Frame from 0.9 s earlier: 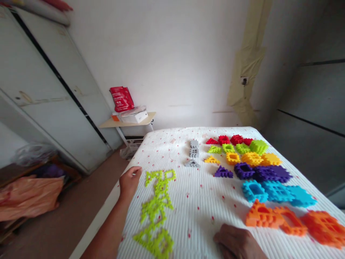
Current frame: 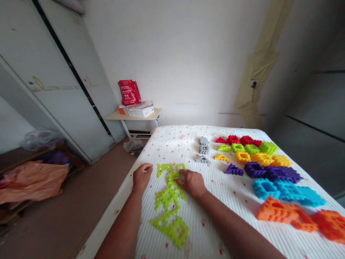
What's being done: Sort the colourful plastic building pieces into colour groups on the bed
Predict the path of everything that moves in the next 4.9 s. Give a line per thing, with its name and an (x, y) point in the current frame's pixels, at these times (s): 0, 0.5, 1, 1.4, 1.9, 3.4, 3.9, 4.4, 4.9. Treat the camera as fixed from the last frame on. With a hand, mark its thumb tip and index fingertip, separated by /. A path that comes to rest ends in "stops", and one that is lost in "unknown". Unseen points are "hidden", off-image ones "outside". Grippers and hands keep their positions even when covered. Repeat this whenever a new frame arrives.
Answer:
lime green square frame piece: (175, 177) (187, 178) (187, 178) (189, 182) (189, 180) (243, 141) (238, 143) stops
right hand: (179, 179)/(180, 173) (193, 176)/(187, 171) (186, 181)/(189, 179) (192, 175)/(191, 176) (188, 186)/(192, 176) (244, 146)/(241, 137) (239, 149)/(235, 140) (239, 148)/(235, 140) (197, 161)/(189, 155)

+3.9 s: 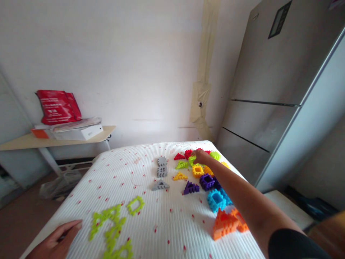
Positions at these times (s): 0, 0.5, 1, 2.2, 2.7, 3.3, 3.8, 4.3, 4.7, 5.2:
lime green square frame piece: (135, 206) (135, 206) (135, 206) (193, 155) (192, 159) hidden hidden hidden hidden hidden
lime green triangle piece: (114, 212) (114, 212) (114, 212) (114, 212) (114, 212) (114, 212) (110, 214) (119, 209) (169, 161) (174, 163)
right hand: (194, 163)/(190, 155) (194, 163)/(191, 155) (152, 192)/(142, 186) (195, 159)/(190, 153) (195, 162)/(191, 156) (179, 160)/(173, 156) (111, 220)/(116, 205) (124, 210)/(120, 203) (174, 163)/(167, 157) unknown

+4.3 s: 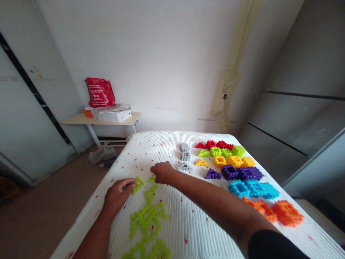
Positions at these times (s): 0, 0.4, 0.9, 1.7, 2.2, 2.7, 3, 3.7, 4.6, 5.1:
lime green triangle piece: (153, 178) (194, 147) (197, 149) (202, 152) (201, 153) (201, 152) (200, 153) (203, 153) stops
lime green triangle piece: (138, 184) (138, 184) (138, 184) (138, 184) (138, 184) (138, 184) (138, 184) (138, 184) (146, 180) (147, 180)
left hand: (134, 185)/(135, 181) (133, 184)/(134, 181) (133, 184)/(134, 182) (132, 184)/(133, 182) (133, 183)/(134, 182) (134, 183)/(134, 182) (133, 184)/(134, 181) (131, 185)/(134, 177) (125, 182)/(127, 177) (125, 183)/(127, 177)
right hand: (157, 179)/(153, 173) (199, 150)/(191, 143) unknown

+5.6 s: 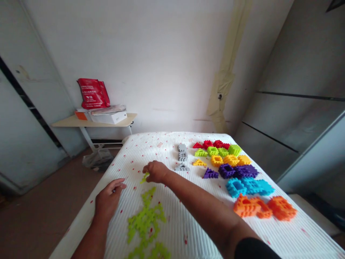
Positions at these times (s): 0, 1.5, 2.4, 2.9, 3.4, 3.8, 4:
lime green triangle piece: (146, 177) (200, 151) stops
lime green triangle piece: (148, 196) (148, 196) (148, 196) (148, 192) (171, 189) (188, 206) (186, 206)
left hand: (122, 185)/(123, 181) (123, 185)/(124, 182) (139, 193)/(141, 187) (148, 197)/(149, 190) (167, 191)/(161, 174) (163, 194)/(168, 184) (143, 192)/(147, 184)
right hand: (147, 180)/(144, 172) (202, 152)/(199, 149) (188, 217)/(182, 215) (190, 228)/(192, 234) (195, 222)/(194, 227) (202, 207)/(198, 208) (198, 208)/(193, 206)

